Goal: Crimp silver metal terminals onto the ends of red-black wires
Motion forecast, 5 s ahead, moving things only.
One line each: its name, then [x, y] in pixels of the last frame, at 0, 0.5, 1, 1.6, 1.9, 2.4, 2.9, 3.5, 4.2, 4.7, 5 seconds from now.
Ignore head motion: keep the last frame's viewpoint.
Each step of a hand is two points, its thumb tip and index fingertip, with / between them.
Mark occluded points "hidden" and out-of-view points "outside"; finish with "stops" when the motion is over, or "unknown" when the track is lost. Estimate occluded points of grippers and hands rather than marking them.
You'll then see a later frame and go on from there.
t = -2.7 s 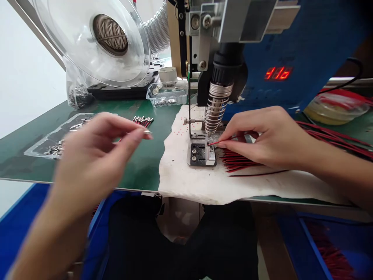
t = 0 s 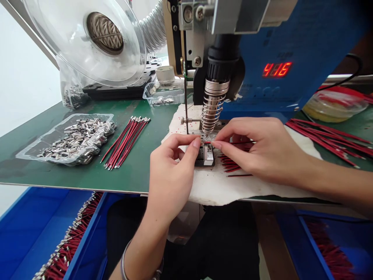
left hand: [200, 139]/[203, 142] [201, 139]/[202, 142] [201, 140]/[201, 142] [203, 140]/[202, 142] [202, 140]/[202, 142] [203, 140]/[202, 142] [202, 140]/[201, 142] [202, 139]/[201, 145] [201, 137]/[199, 145] [196, 133]/[193, 159] [194, 134]/[189, 163]

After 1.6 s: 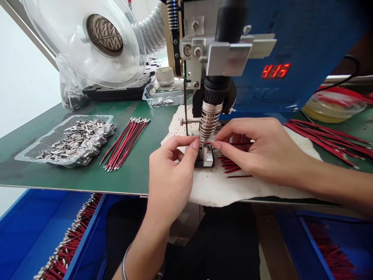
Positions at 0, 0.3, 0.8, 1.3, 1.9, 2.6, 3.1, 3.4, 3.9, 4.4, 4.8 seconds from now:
left hand: [202, 142]/[202, 143] [201, 142]/[202, 144] [202, 142]/[202, 143] [201, 142]/[201, 143] [202, 140]/[201, 147] [201, 139]/[199, 146] [195, 134]/[193, 161] [193, 135]/[189, 164] [193, 137]/[188, 166] stops
right hand: [214, 145]/[215, 148] [214, 145]/[217, 149] [214, 145]/[214, 149] [215, 145]/[215, 148] [221, 148]/[215, 149] stops

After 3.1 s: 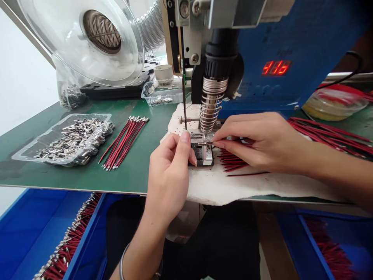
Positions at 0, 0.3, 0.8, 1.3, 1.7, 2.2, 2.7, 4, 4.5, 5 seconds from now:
red-black wire: [234, 139] [234, 139] [233, 140] [233, 139] [235, 139] [247, 157] [177, 169] hidden hidden hidden
silver metal terminal: [201, 144] [201, 144] [200, 145] [201, 144] [201, 144] [211, 152] [166, 120] hidden hidden hidden
left hand: [194, 132]/[192, 159] [192, 133]/[188, 163] [192, 135]/[187, 165] [191, 136]/[187, 166] [190, 135]/[185, 165] [229, 171]/[235, 178] [182, 162]/[186, 166] [91, 134]/[85, 137] [93, 132]/[86, 141] [161, 143]/[153, 149]
right hand: [220, 143]/[214, 150] [220, 143]/[214, 149] [220, 144]/[214, 147] [220, 145]/[215, 146] [219, 145]/[216, 145] [227, 157]/[234, 164] [239, 168]/[242, 174] [233, 153]/[230, 157] [218, 143]/[214, 144] [217, 144]/[215, 145]

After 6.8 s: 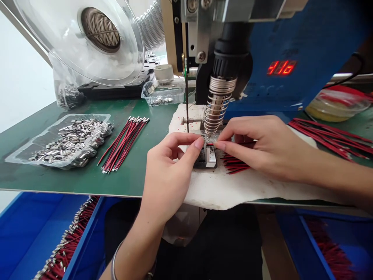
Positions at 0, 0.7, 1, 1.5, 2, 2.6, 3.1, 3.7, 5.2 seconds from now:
left hand: [204, 140]/[202, 143] [204, 142]/[202, 144] [204, 142]/[202, 143] [205, 142]/[201, 143] [204, 141]/[203, 142] [205, 143]/[204, 143] [205, 142]/[203, 144] [204, 144]/[202, 147] [198, 137]/[199, 160]

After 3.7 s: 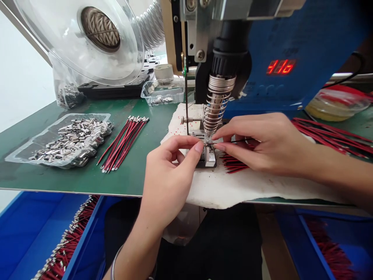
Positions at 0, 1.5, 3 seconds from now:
left hand: [204, 143]/[201, 146] [197, 136]/[198, 159] [190, 139]/[197, 160]

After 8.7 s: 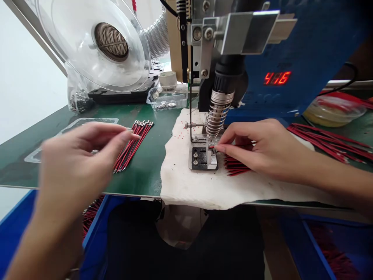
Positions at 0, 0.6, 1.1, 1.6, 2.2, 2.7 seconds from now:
silver metal terminal: [130, 131] [201, 137] [207, 146] stops
left hand: [141, 137]/[137, 134] [200, 140]/[198, 136] [205, 145]/[203, 145] [205, 144]/[204, 147] stops

